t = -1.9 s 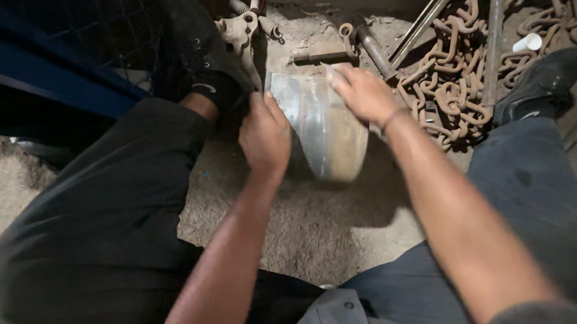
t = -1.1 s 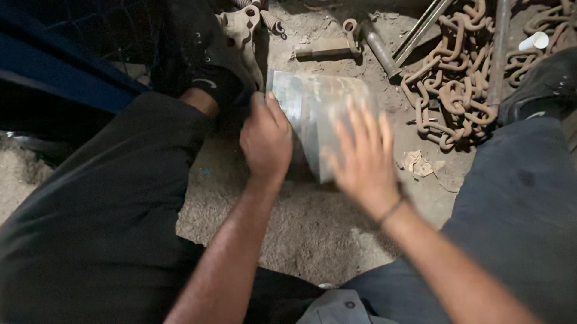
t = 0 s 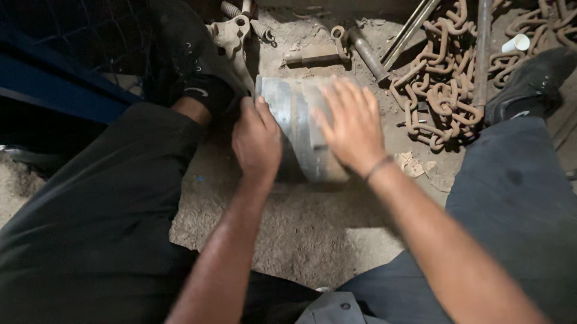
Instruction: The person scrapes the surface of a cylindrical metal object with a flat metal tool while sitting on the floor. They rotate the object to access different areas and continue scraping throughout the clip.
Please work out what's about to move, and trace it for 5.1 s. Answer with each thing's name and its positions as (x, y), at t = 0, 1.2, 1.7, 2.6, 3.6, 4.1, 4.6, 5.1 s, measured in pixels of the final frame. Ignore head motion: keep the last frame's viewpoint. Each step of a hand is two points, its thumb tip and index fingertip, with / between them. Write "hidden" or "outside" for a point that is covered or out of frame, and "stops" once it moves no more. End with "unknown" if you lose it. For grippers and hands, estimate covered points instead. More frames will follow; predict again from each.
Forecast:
flat gray abrasive sheet: (334, 115) (327, 106) (324, 95) (320, 150) (322, 104) (323, 100) (329, 122) (323, 147)
left hand: (264, 98)/(261, 110) (264, 99)/(262, 110) (263, 95)/(260, 106) (259, 91)/(254, 91) (259, 92)/(255, 97) (258, 95)/(255, 100) (257, 96)/(256, 105) (254, 100)/(255, 110)
right hand: (313, 110)/(323, 80) (306, 100)/(319, 76) (302, 86)/(315, 70) (294, 165)/(303, 127) (297, 86)/(308, 75) (299, 84)/(308, 75) (304, 128)/(315, 93) (297, 159)/(310, 116)

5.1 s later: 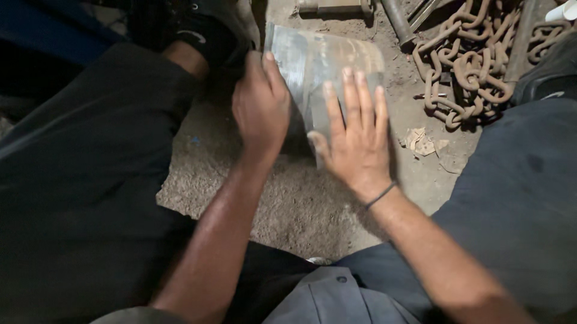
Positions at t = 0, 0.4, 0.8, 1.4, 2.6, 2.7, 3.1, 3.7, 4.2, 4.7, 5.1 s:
flat gray abrasive sheet: (344, 115) (339, 74) (333, 62) (333, 62) (328, 56) (328, 50) (341, 68) (331, 65) (339, 81) (336, 96) (332, 59)
left hand: (270, 53)/(270, 65) (268, 53)/(271, 61) (267, 60)/(277, 62) (269, 62)/(275, 74) (268, 59)/(272, 68) (267, 57)/(272, 66) (267, 64)/(273, 80) (264, 60)/(269, 74) stops
right hand: (314, 126)/(333, 78) (305, 64)/(320, 27) (299, 49)/(310, 29) (304, 51)/(311, 28) (303, 46)/(312, 28) (302, 36)/(313, 21) (308, 52)/(319, 31) (294, 56)/(303, 29) (303, 92)/(310, 62) (300, 111)/(312, 77) (302, 49)/(313, 32)

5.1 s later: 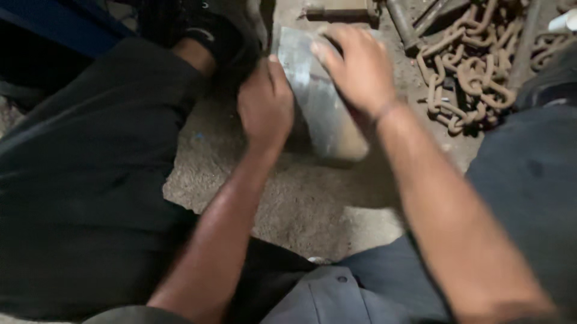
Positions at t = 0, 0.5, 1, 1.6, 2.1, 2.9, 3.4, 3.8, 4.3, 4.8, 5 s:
rusty metal cylinder: (325, 97) (332, 100) (327, 92) (331, 93) (331, 92) (324, 99) (324, 100) (325, 100) (322, 117) (324, 107) (328, 109)
flat gray abrasive sheet: (341, 58) (333, 51) (338, 69) (323, 80) (316, 107) (342, 82) (333, 59) (337, 48) (344, 102) (347, 112) (363, 76)
left hand: (275, 57)/(279, 69) (279, 60)/(285, 70) (275, 53)/(284, 62) (258, 55)/(274, 54) (245, 51)/(267, 49) (280, 54)/(286, 70) (282, 58)/(285, 69) (283, 58)/(286, 70) (287, 58)/(290, 76) (292, 55)/(293, 71) (292, 51)/(292, 70)
right hand: (313, 46)/(324, 30) (314, 36)/(322, 20) (306, 93)/(315, 61) (294, 109)/(291, 73) (293, 136)/(281, 103) (307, 97)/(322, 53) (312, 52)/(327, 27) (318, 40)/(333, 23) (308, 130)/(318, 83) (308, 138)/(325, 94) (339, 69)/(350, 45)

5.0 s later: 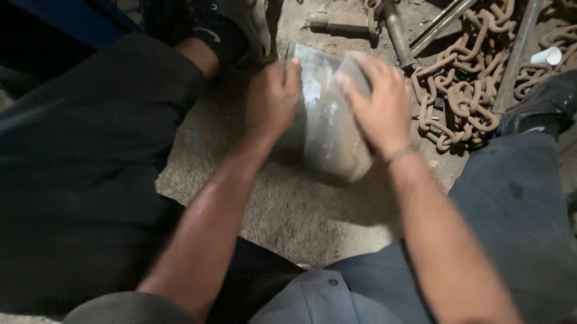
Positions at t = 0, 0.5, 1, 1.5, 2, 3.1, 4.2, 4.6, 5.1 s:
flat gray abrasive sheet: (362, 88) (353, 111) (354, 120) (366, 125) (363, 128) (369, 125) (349, 75) (369, 90) (367, 140)
left hand: (296, 59)/(294, 77) (292, 57)/(290, 76) (296, 57)/(295, 75) (291, 54)/(290, 73) (288, 47)/(290, 64) (289, 53)/(292, 76) (294, 61)/(292, 75) (289, 64)/(292, 80) (293, 60)/(289, 70)
right hand: (340, 80)/(351, 57) (318, 122)/(335, 92) (315, 138)/(336, 102) (329, 143)/(347, 112) (320, 155)/(335, 122) (342, 159)/(347, 126) (327, 72)/(328, 46) (339, 93)/(345, 72) (332, 146)/(352, 110)

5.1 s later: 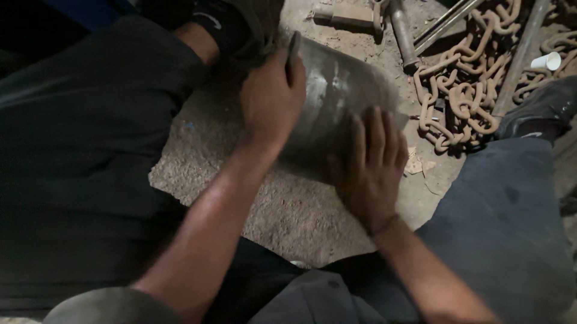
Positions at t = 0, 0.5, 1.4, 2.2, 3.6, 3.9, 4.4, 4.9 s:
rusty metal cylinder: (334, 110) (332, 113) (330, 110) (332, 118) (332, 111) (331, 109) (335, 108) (333, 93)
flat gray abrasive sheet: (371, 146) (372, 114) (360, 111) (338, 74) (374, 113) (377, 92) (385, 124) (380, 134)
left hand: (299, 58)/(293, 68) (295, 52)/(292, 64) (295, 49)/(292, 66) (295, 50)/(293, 66) (290, 41)/(290, 57) (292, 39)/(291, 57) (295, 35)/(291, 49) (294, 12)/(286, 20)
right hand: (334, 149)/(358, 114) (343, 125)/(369, 83) (321, 121)/(346, 76) (329, 67)/(341, 44) (339, 121)/(365, 79) (356, 90)/(381, 56) (361, 126)/(387, 87) (370, 130)/(400, 94)

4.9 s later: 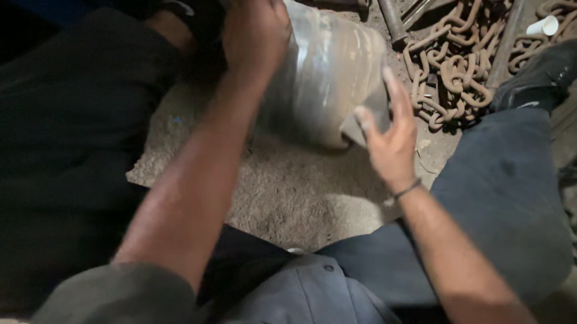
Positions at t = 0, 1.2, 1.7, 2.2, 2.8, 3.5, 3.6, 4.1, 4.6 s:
flat gray abrasive sheet: (370, 115) (374, 101) (374, 86) (375, 95) (360, 42) (352, 39) (354, 43) (361, 63) (346, 115)
right hand: (359, 112)/(387, 73) (365, 95)/(384, 55) (357, 94)/(372, 56) (345, 99)/(359, 72) (346, 11)/(352, 24) (341, 10)/(345, 6) (338, 19)/(342, 13) (338, 53)/(346, 22) (317, 109)/(334, 71)

